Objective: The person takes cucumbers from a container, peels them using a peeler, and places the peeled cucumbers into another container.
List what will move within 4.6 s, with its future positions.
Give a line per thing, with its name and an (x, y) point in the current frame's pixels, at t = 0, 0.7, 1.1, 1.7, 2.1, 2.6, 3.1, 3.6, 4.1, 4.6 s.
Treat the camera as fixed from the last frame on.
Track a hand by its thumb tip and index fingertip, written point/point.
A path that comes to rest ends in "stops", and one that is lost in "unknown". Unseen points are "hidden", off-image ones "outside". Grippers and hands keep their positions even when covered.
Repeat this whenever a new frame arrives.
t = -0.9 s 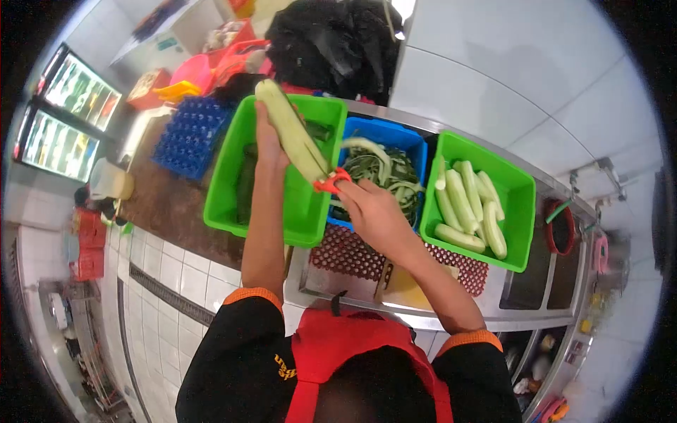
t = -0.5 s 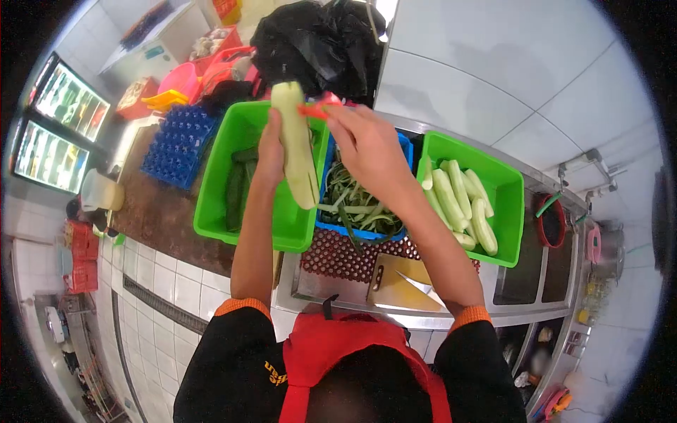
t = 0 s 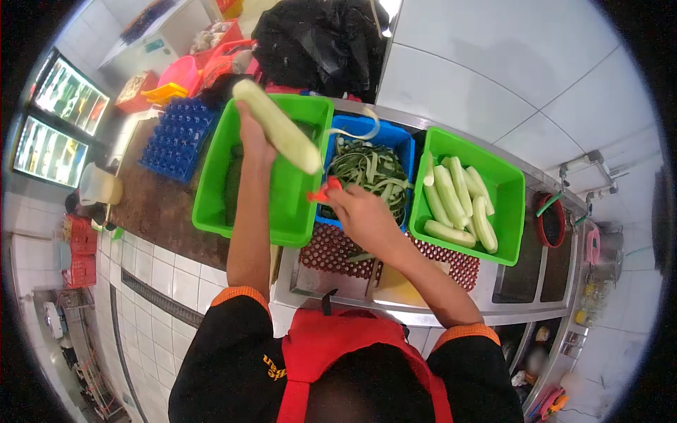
red vegetable peeler: (326, 191) (333, 87) (325, 177) (331, 93) (322, 127) (389, 175) (483, 212) (480, 249) (464, 252) (460, 248)
large pale peeled cucumber: (278, 127) (309, 151) (288, 130) (314, 135) (299, 123) (294, 117) (460, 191) (473, 200) stops
left hand: (238, 104)/(270, 99) (291, 104)/(323, 117) (260, 95)/(289, 99) (290, 90)/(317, 96) (265, 88)/(301, 85) (253, 90)/(288, 85) (433, 162)/(438, 164) (373, 260)/(364, 246) (381, 186)/(372, 161) (270, 161)/(264, 136)
right hand: (336, 202)/(337, 197) (347, 99)/(346, 94) (335, 192)/(336, 188) (342, 110)/(341, 109) (338, 135)/(337, 136) (396, 180)/(396, 185) (463, 214)/(481, 211) (466, 248)/(480, 246) (452, 256)/(463, 250) (451, 254)/(459, 249)

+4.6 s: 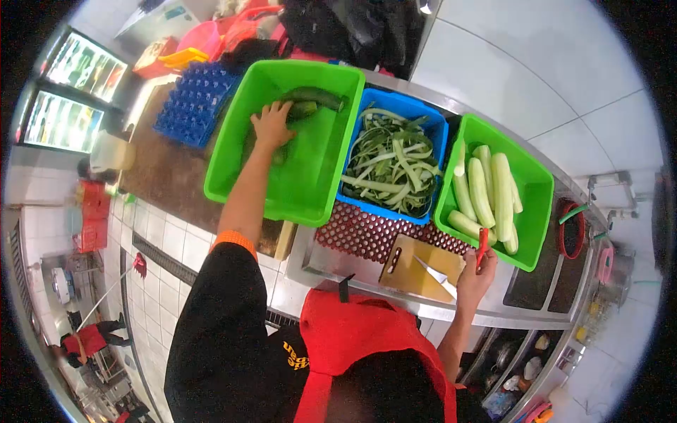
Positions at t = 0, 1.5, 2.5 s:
red vegetable peeler: (482, 246) (385, 134) (393, 79)
dark green cucumber: (290, 112) (386, 118) (381, 126)
left hand: (292, 131)/(287, 104) (345, 89)/(364, 92) (343, 86)/(363, 94)
right hand: (473, 251)/(481, 247) (395, 155)/(397, 140) (406, 95)/(406, 84)

